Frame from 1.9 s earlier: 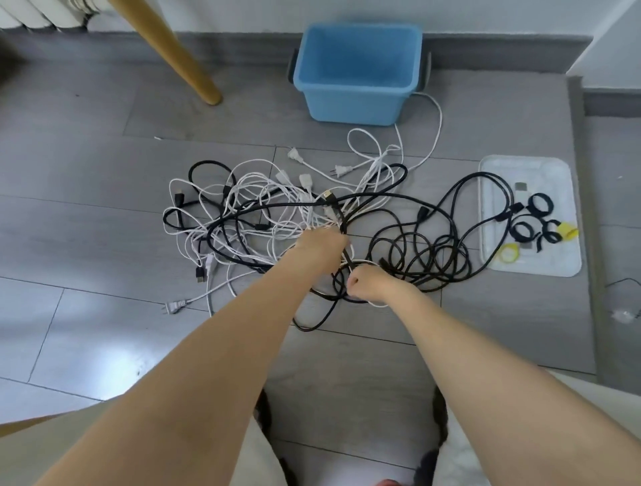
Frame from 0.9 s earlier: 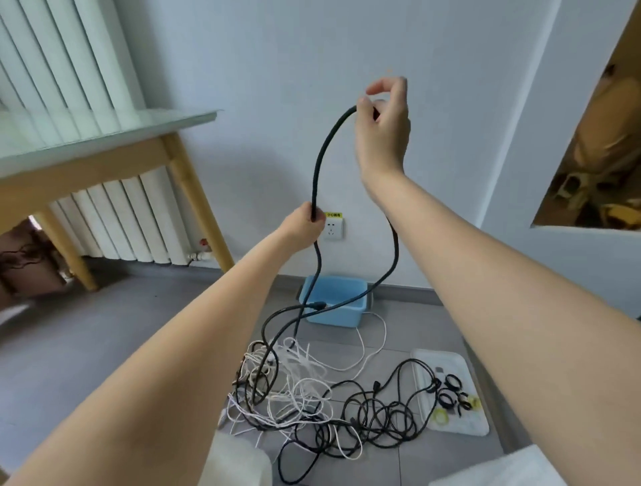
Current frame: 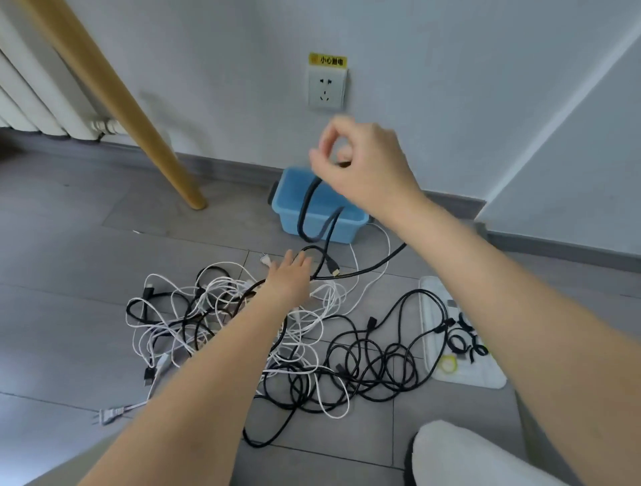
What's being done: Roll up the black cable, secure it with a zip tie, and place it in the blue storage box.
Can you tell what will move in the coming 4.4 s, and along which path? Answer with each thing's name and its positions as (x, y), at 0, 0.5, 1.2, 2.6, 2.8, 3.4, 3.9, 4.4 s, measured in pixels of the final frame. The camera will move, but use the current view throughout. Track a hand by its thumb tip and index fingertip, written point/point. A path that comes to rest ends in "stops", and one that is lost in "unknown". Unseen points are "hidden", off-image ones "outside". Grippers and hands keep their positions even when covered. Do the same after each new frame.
thick black HDMI cable: (306, 233) (322, 277) (291, 207) (340, 304) (313, 260) (320, 286) (282, 287) (270, 253)
left hand: (299, 283)/(307, 250) (294, 279)/(300, 266) (277, 141)/(294, 163) (432, 221)/(454, 284) (357, 240)/(396, 299) (354, 296)/(383, 340) (312, 286)/(348, 332) (263, 201)/(297, 213)
right hand: (314, 151)/(325, 159) (346, 276)/(342, 278) (333, 125)/(325, 111) unknown

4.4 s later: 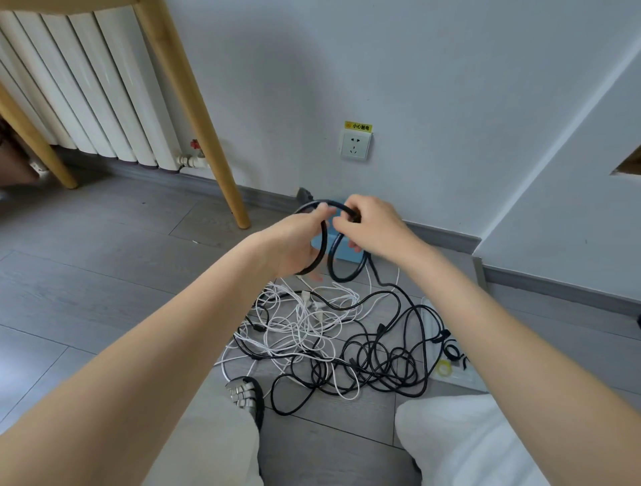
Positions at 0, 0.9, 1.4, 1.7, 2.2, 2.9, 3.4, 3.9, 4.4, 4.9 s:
thick black HDMI cable: (329, 235) (348, 212) (310, 192) (322, 213) (342, 196) (344, 242) (305, 254) (311, 231) (287, 198) (324, 236)
left hand: (329, 206)/(342, 217) (321, 139)/(351, 151) (286, 131)/(311, 151) (305, 149)/(318, 168) (349, 164)/(361, 201) (369, 198)/(359, 217) (338, 224)/(350, 255) (320, 197)/(340, 208) (265, 160)/(287, 161) (342, 182)/(388, 195)
right hand: (337, 219)/(341, 223) (327, 236)/(320, 245) (331, 211)/(320, 224) (309, 242)/(316, 257) (323, 206)/(330, 229) (342, 264)/(341, 275) (345, 247)/(355, 239) (320, 210)/(318, 183) (309, 229)/(290, 216) (314, 298)/(347, 291)

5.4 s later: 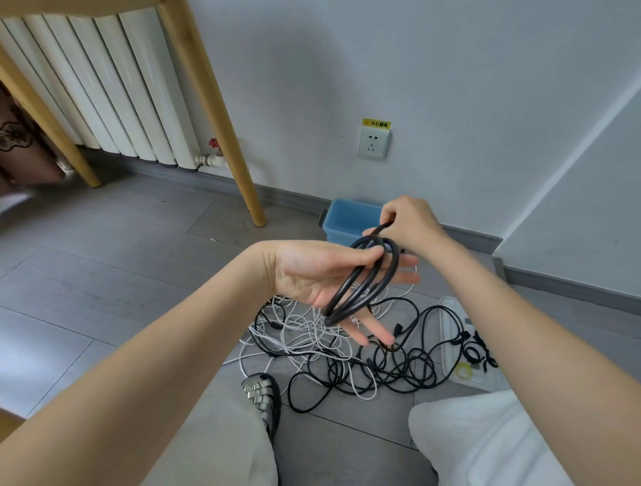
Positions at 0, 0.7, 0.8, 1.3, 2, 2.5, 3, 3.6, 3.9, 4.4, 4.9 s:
thick black HDMI cable: (363, 279) (320, 219) (325, 209) (304, 202) (326, 265) (300, 247) (285, 200) (319, 221) (306, 213) (298, 230) (298, 212)
left hand: (384, 254)/(422, 271) (305, 182)/(345, 208) (310, 170)/(348, 196) (286, 140)/(292, 161) (368, 222)/(363, 259) (329, 202)/(332, 224) (280, 161)/(289, 173) (326, 162)/(354, 194) (318, 159)/(345, 194) (335, 192)/(350, 221) (326, 178)/(343, 190)
right hand: (363, 233)/(385, 232) (316, 212)/(321, 209) (320, 219)/(324, 202) (327, 255)/(340, 275) (362, 241)/(365, 234) (327, 221)/(311, 212) (324, 210)/(321, 224) (332, 267)/(365, 260) (347, 265)/(374, 269) (328, 252)/(349, 250) (336, 172)/(328, 152)

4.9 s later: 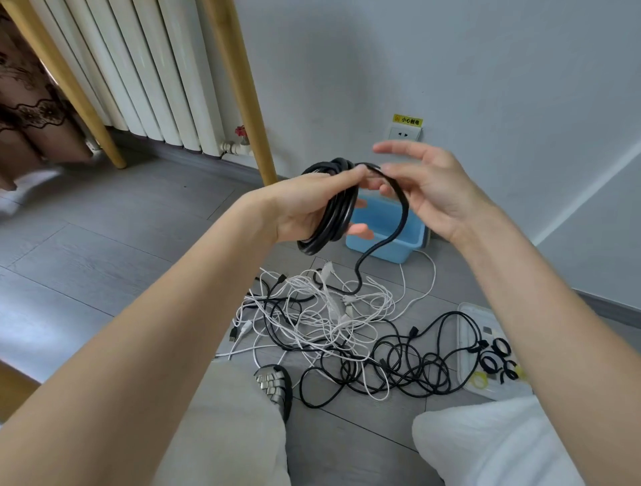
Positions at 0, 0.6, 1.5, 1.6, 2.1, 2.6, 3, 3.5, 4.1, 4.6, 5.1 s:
thick black HDMI cable: (335, 206) (332, 190) (389, 184) (391, 195) (392, 205) (396, 228) (413, 239) (409, 236) (364, 178) (380, 202) (359, 183)
left hand: (368, 173)/(382, 187) (343, 141)/(348, 168) (414, 138)/(441, 119) (426, 153)/(457, 139) (437, 169)/(443, 184) (461, 184)/(462, 215) (469, 207)/(483, 241) (444, 170)/(461, 205) (376, 127)/(367, 144) (425, 150)/(409, 166) (402, 136)/(388, 154)
right hand: (378, 167)/(372, 146) (374, 203)/(380, 226) (411, 186)/(377, 213) (384, 207)/(372, 225) (377, 213)/(373, 230) (382, 215)/(382, 212) (400, 209)/(416, 215) (417, 194)/(429, 212) (404, 182)/(385, 202) (409, 260)/(413, 270) (409, 195)/(403, 210)

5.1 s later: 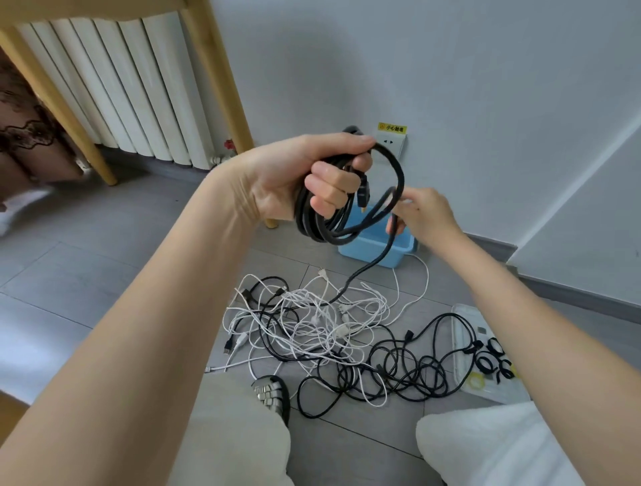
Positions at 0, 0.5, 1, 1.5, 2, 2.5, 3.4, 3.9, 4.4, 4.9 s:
thick black HDMI cable: (340, 192) (352, 217) (375, 222) (319, 164) (367, 232) (350, 233) (338, 190) (363, 206) (364, 250) (363, 227)
left hand: (374, 147)/(361, 166) (392, 192)/(395, 212) (388, 178)/(417, 198) (299, 118)/(328, 120) (403, 200)/(427, 219) (396, 217)/(404, 239) (352, 149)/(367, 154) (380, 164)/(416, 171) (407, 249)/(420, 264) (367, 185)/(393, 206)
right hand: (392, 202)/(386, 216) (382, 174)/(373, 174) (379, 173)/(367, 190) (368, 236)/(353, 242) (363, 274)/(402, 266) (381, 223)/(398, 217) (391, 175)/(382, 162) (355, 266)/(390, 294) (395, 226)/(403, 231) (381, 188)/(367, 172)

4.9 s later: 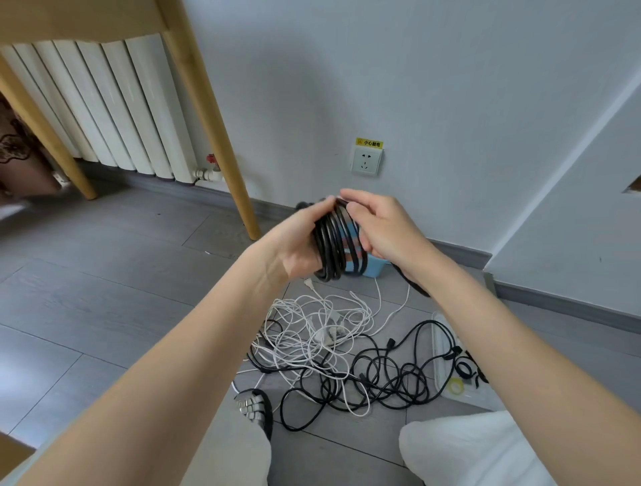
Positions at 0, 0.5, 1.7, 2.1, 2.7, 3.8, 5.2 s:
thick black HDMI cable: (335, 238) (309, 224) (294, 225) (296, 195) (314, 195) (324, 247) (325, 251)
left hand: (338, 199)/(362, 218) (313, 181)/(325, 187) (320, 196)/(324, 203) (320, 153)/(324, 165) (340, 149)/(349, 157) (340, 210)/(360, 228) (360, 244)/(379, 267)
right hand: (351, 201)/(339, 186) (374, 211)/(366, 219) (393, 199)/(390, 196) (328, 259)/(322, 234) (322, 270)/(320, 290) (342, 206)/(328, 199) (352, 279)/(365, 274)

